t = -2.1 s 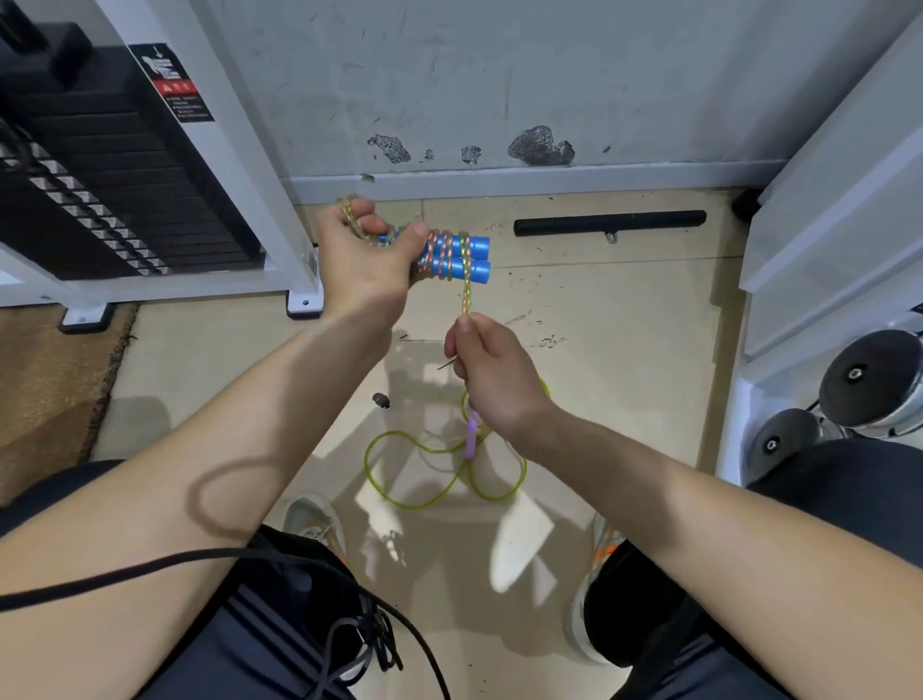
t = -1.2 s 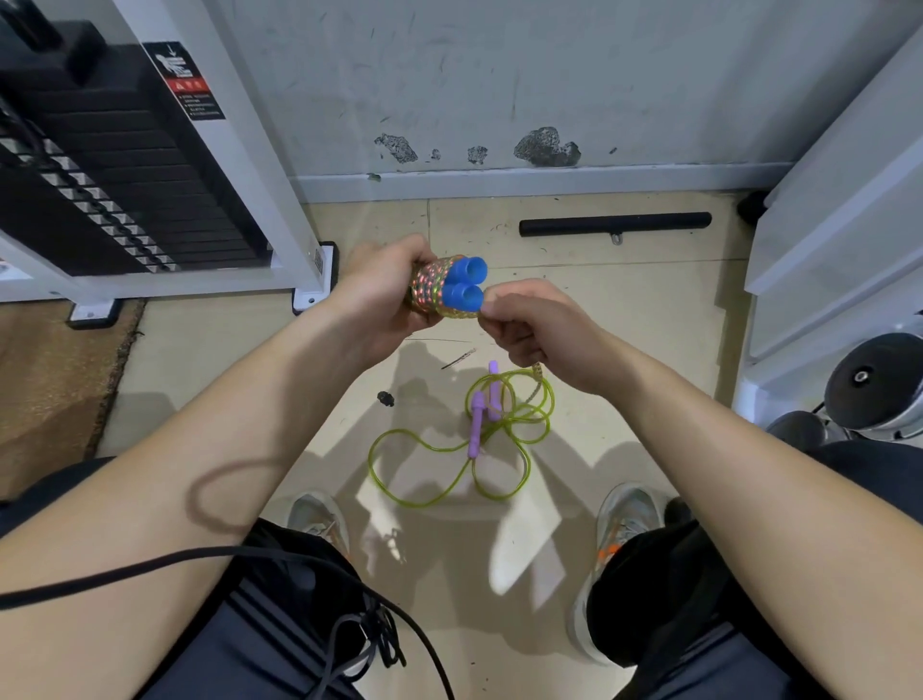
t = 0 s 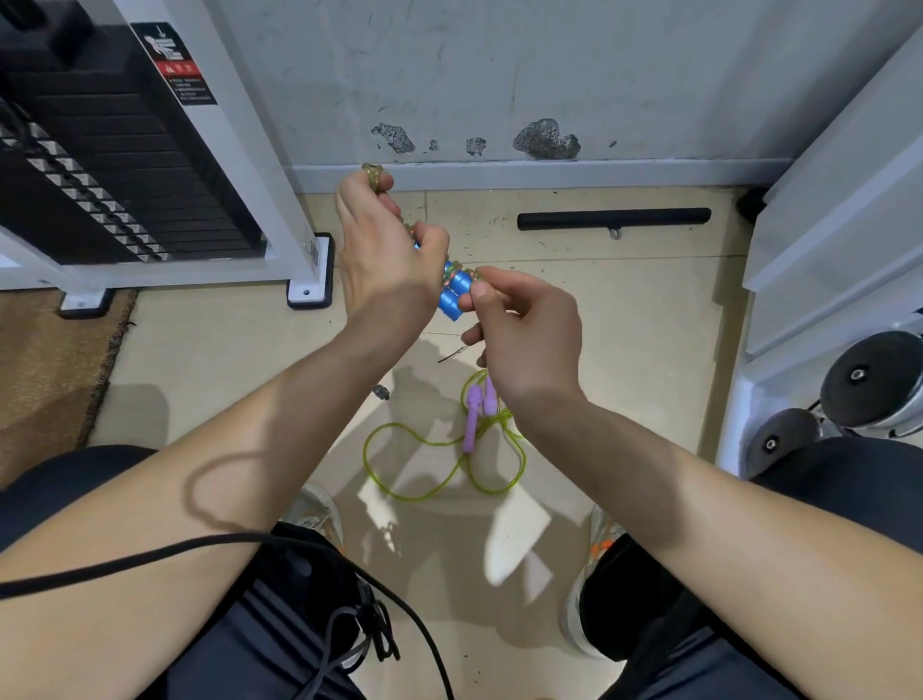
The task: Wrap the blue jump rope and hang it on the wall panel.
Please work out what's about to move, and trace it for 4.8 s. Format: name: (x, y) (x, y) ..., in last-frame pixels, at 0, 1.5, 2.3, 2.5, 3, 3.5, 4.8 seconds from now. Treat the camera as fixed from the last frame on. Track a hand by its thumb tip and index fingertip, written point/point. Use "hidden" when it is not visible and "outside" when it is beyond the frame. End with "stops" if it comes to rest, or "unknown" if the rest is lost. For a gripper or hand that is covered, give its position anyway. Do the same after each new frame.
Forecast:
blue-handled jump rope: (440, 271) (439, 286) (440, 283) (443, 278) (461, 273) (467, 292) (449, 275)
left hand: (414, 225)/(384, 188) (460, 267)/(456, 263) (445, 276)/(435, 258) (447, 270)/(433, 255) (468, 265)/(432, 252) (472, 286)/(472, 258) (467, 241)/(488, 254)
right hand: (483, 285)/(469, 274) (487, 260)/(468, 250) (476, 279)/(466, 266) (483, 273)/(469, 259) (488, 279)/(483, 265) (485, 296)/(491, 289) (481, 266)/(475, 258)

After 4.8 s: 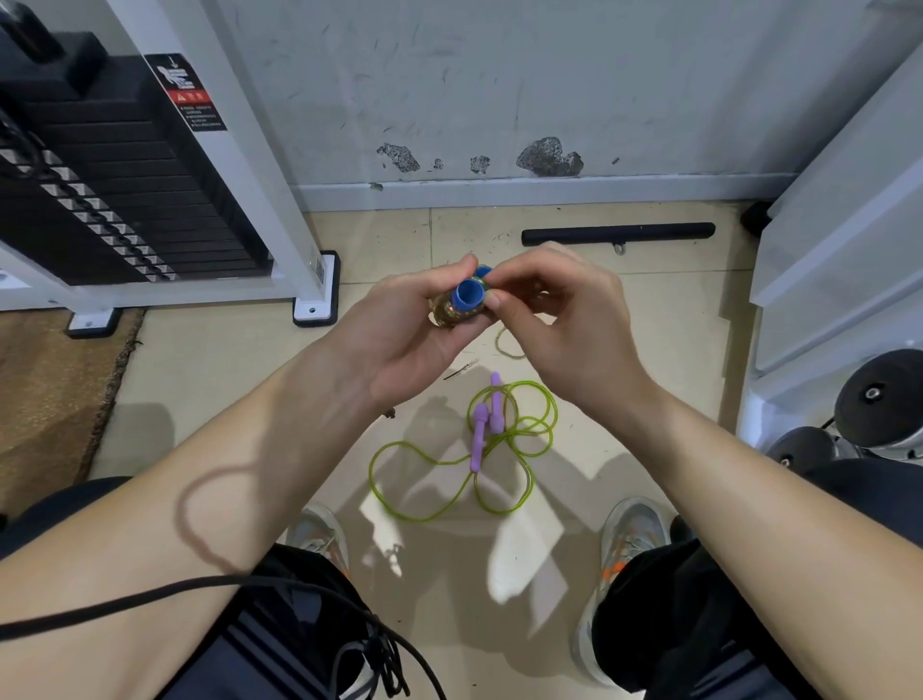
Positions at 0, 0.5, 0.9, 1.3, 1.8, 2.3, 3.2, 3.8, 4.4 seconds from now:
blue-handled jump rope: (459, 302) (459, 293) (469, 286) (468, 287) (462, 289) (488, 318) (488, 308) (487, 307) (497, 304)
left hand: (477, 268)/(497, 279) (470, 257)/(484, 274) (463, 240)/(486, 277) (488, 254)/(497, 262) (484, 269)/(498, 278) (505, 303)/(539, 301) (499, 287)/(536, 288) (502, 280)/(524, 287) (513, 288)/(532, 284)
right hand: (491, 293)/(486, 285) (495, 287)/(489, 280) (499, 280)/(488, 269) (496, 276)/(488, 270) (484, 286)/(493, 277) (497, 334)/(493, 282) (514, 298)/(518, 266) (507, 299)/(508, 278) (509, 296)/(515, 270)

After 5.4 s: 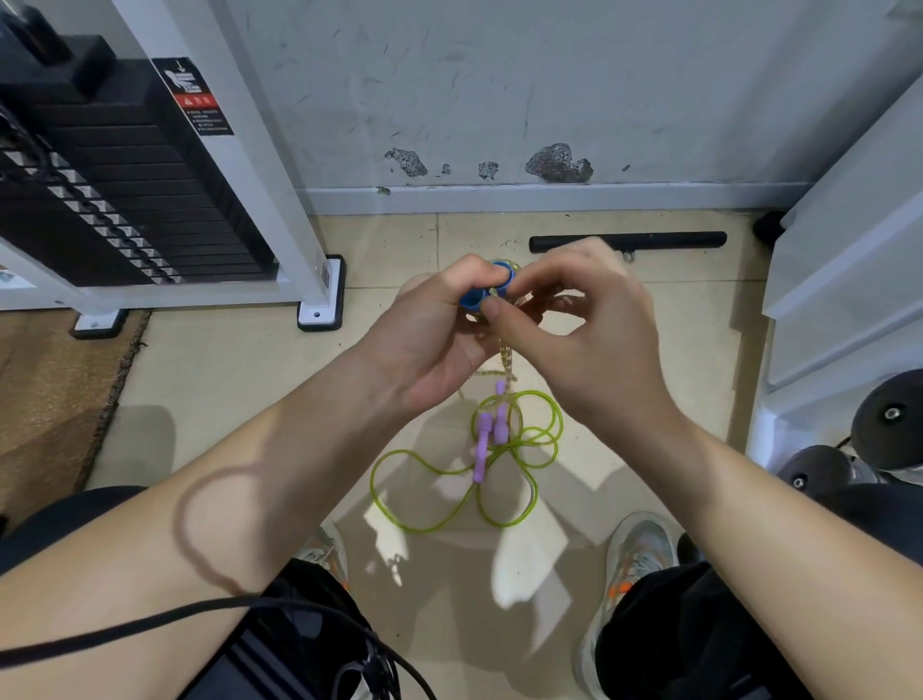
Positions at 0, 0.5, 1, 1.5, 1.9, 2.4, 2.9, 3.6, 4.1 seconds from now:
blue-handled jump rope: (486, 299) (479, 289) (482, 295) (488, 298) (490, 293) (480, 301) (478, 297) (472, 267) (454, 236)
left hand: (505, 282)/(522, 288) (494, 246)/(511, 271) (497, 264)/(513, 279) (495, 272)/(519, 277) (495, 277)/(497, 279) (486, 298)/(484, 287) (484, 291)/(482, 286) (485, 224)/(500, 255) (435, 187)/(494, 217)
right hand: (492, 300)/(509, 293) (501, 291)/(494, 289) (506, 296)/(499, 293) (514, 301)/(512, 300) (522, 294)/(521, 297) (543, 317)/(518, 313) (538, 318)/(514, 306) (486, 293)/(500, 285) (530, 289)/(528, 293)

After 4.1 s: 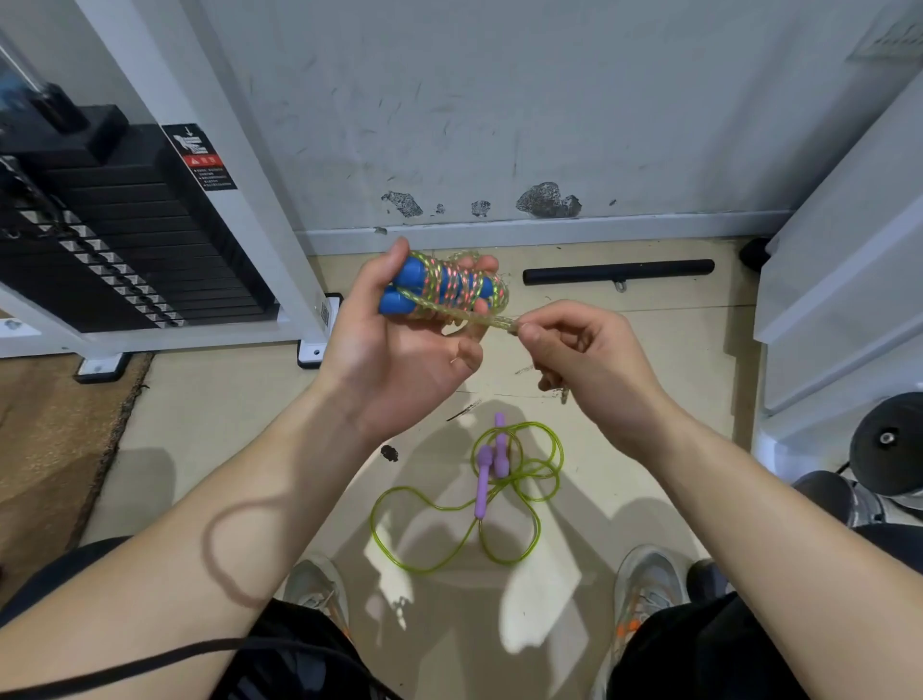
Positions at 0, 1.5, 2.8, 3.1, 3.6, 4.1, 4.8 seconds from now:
blue-handled jump rope: (444, 286) (477, 404) (463, 397) (463, 398) (469, 402) (473, 405) (496, 384)
left hand: (424, 245)/(482, 267) (498, 314)/(510, 328) (472, 304)/(474, 305) (473, 308)/(469, 315) (473, 317)/(481, 321) (481, 321)/(488, 323) (498, 323)/(501, 324)
right hand: (518, 332)/(517, 336) (517, 308)/(548, 290) (518, 311)/(512, 309) (519, 316)/(514, 320) (518, 323)/(517, 325) (526, 322)/(525, 325) (518, 318)/(526, 313)

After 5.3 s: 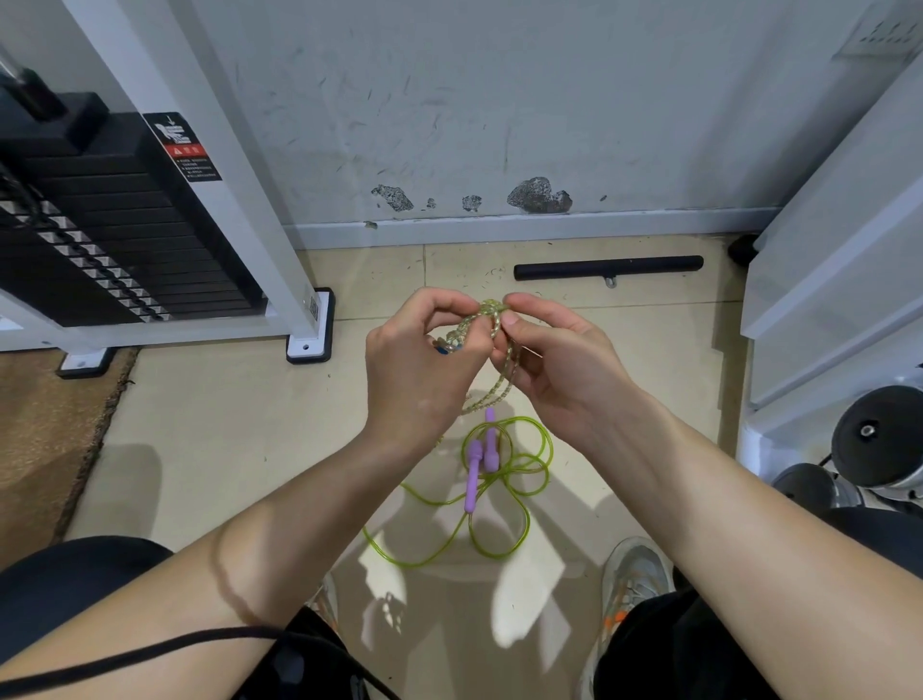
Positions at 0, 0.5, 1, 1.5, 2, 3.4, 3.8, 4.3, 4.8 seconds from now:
blue-handled jump rope: (476, 361) (477, 369) (466, 394) (456, 406) (457, 403) (467, 392) (474, 383) (477, 377) (480, 380)
left hand: (486, 314)/(475, 309) (472, 309)/(478, 312) (479, 317)/(485, 308) (481, 316)/(483, 321) (454, 304)/(457, 312) (439, 317)/(458, 311) (455, 316)/(464, 313) (456, 312)/(462, 314) (455, 309)/(451, 312)
right hand: (498, 321)/(499, 302) (497, 314)/(492, 290) (496, 308)/(500, 293) (496, 309)/(503, 296) (488, 319)/(486, 306) (486, 330)/(467, 325) (489, 333)/(465, 324) (487, 330)/(459, 331) (480, 311)/(478, 295)

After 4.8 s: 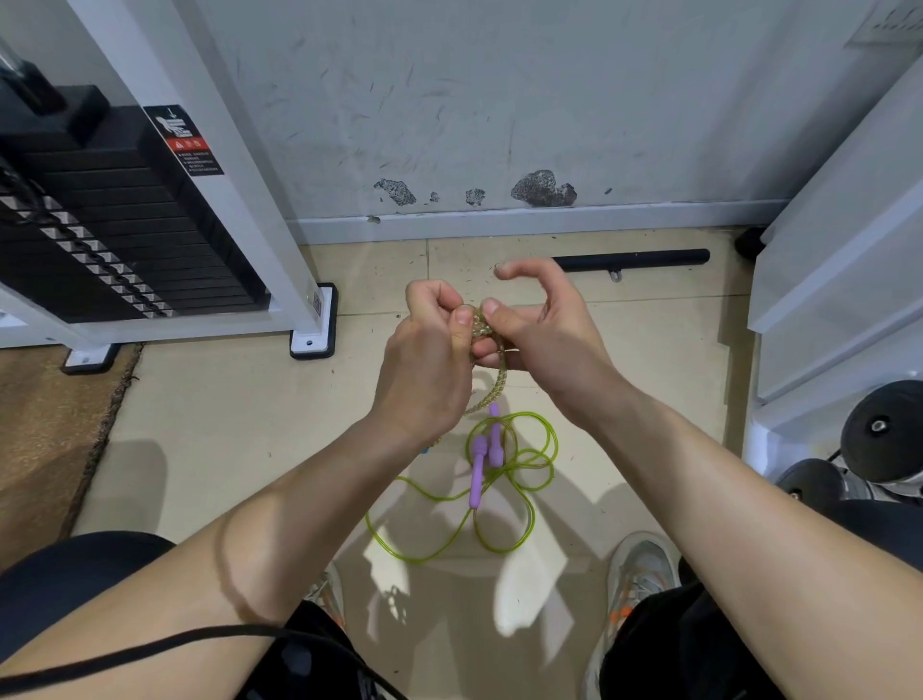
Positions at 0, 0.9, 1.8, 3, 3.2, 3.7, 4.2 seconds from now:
blue-handled jump rope: (487, 375) (493, 383) (468, 219) hidden hidden hidden hidden
left hand: (462, 303)/(458, 307) (509, 353)/(506, 372) (480, 109)/(474, 111) unknown
right hand: (488, 306)/(484, 290) (523, 272)/(517, 276) (500, 57)/(494, 55) unknown

